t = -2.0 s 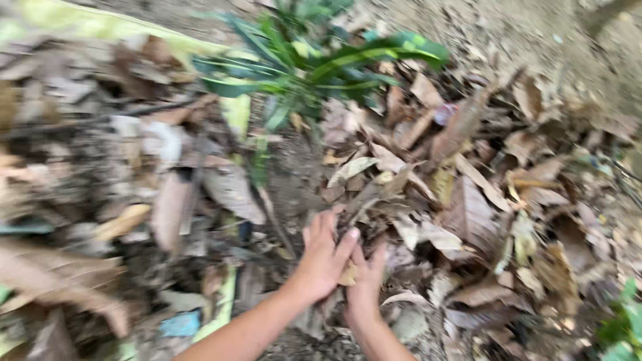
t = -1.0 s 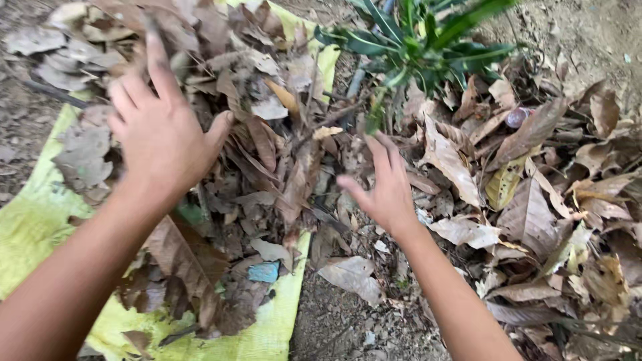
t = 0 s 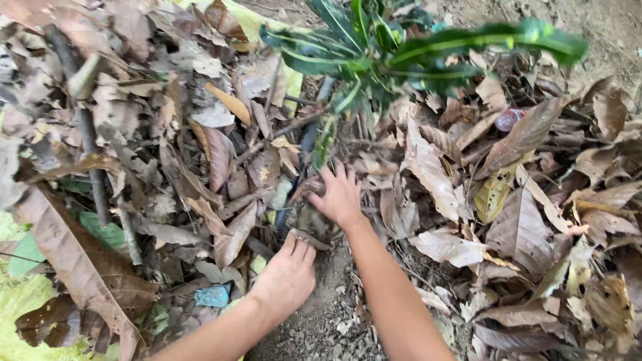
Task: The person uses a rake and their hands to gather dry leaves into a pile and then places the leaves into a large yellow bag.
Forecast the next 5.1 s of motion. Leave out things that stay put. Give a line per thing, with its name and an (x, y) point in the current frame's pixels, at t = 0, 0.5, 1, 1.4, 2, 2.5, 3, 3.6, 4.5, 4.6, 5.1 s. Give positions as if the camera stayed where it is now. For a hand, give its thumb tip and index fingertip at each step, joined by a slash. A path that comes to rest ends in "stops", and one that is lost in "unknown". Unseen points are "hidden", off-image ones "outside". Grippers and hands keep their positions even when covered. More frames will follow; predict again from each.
handful of dry leaves: (371, 191) (394, 273) (401, 283) (369, 255) (367, 269) (354, 230) (217, 63) (108, 128) stops
handful of brown leaves: hidden hidden hidden hidden hidden hidden hidden hidden (383, 176) (381, 191) (410, 216)
left hand: (301, 279)/(296, 263) (321, 271)/(322, 261) (374, 344)/(393, 298) (349, 276)/(332, 239) (358, 251)/(321, 201) (357, 266)/(353, 248) (137, 94)/(129, 54) (283, 188)/(278, 165) (308, 199)/(307, 185) (319, 198)/(316, 183) (392, 193)/(378, 164)
right hand: (310, 197)/(316, 177) (417, 284)/(420, 255) (409, 308)/(438, 292) (386, 307)/(412, 270) (432, 290)/(441, 290) (376, 264)/(360, 250) (183, 98)/(177, 78) (297, 290)/(300, 241) (352, 194)/(348, 176) (363, 221)/(360, 197) (426, 220)/(446, 222)

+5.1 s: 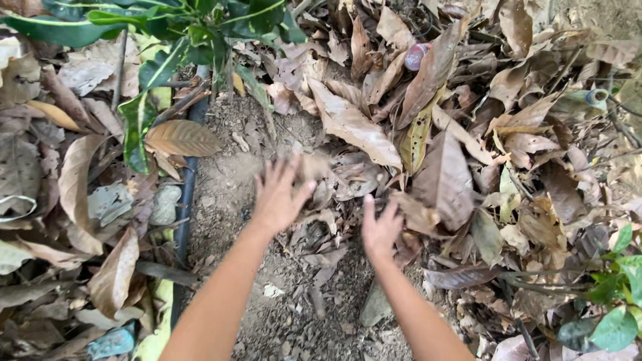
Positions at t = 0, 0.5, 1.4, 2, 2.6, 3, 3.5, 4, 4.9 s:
handful of brown leaves: (346, 201) (266, 134) outside outside outside hidden hidden hidden hidden
heap of dry leaves: (75, 196) (75, 196) (75, 196) (75, 196) (75, 196) (75, 196) outside outside outside
left hand: (313, 182)/(293, 150) (245, 168)/(255, 147) outside outside outside unknown
right hand: (367, 199)/(395, 195) (279, 173)/(280, 153) outside (172, 247)/(182, 197) (140, 160)/(163, 147) (68, 36)/(134, 30) outside outside outside

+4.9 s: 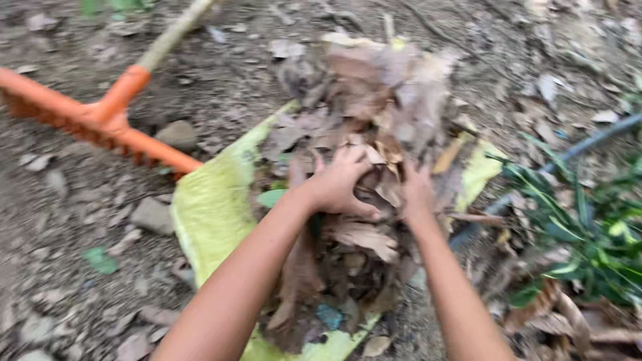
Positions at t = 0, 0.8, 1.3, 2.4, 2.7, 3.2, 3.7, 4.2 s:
yellow woven sack: (251, 221) (238, 235) (187, 228) (233, 199) (237, 201) (231, 232) (223, 245) (224, 244)
heap of dry leaves: (361, 170) (351, 178) (307, 173) (348, 163) (352, 159) (356, 189) (342, 183) (333, 169)
left hand: (364, 215)/(364, 173) (169, 193)/(181, 199) (110, 173)/(82, 191) (327, 176)/(309, 139) (332, 192)/(308, 157) (255, 211)/(272, 195) (237, 229)/(273, 201) (327, 236)/(297, 203)
right hand: (385, 174)/(400, 143) (376, 167)/(400, 139) (335, 177)/(352, 147) (320, 193)/(335, 173) (386, 184)/(372, 165) (437, 158)/(438, 149) (368, 171)/(369, 162) (266, 126)/(265, 87)

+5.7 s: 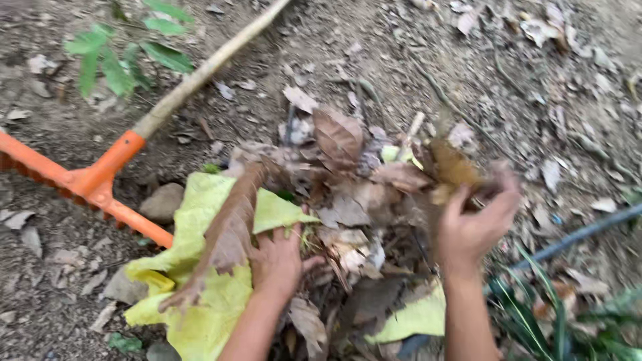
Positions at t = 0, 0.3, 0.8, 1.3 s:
yellow woven sack: (216, 266) (228, 260) (226, 246) (230, 250)
heap of dry leaves: (336, 216) (347, 225) (347, 213) (353, 219)
large tan leaf: (453, 172) (393, 262) (374, 272) (374, 272)
left hand: (325, 263)/(303, 209) (325, 246)/(306, 210) (322, 246)/(298, 227) (332, 248)/(308, 232)
right hand: (453, 192)/(470, 178) (363, 271)/(360, 253) (463, 209)/(466, 203) (438, 243)/(434, 215)

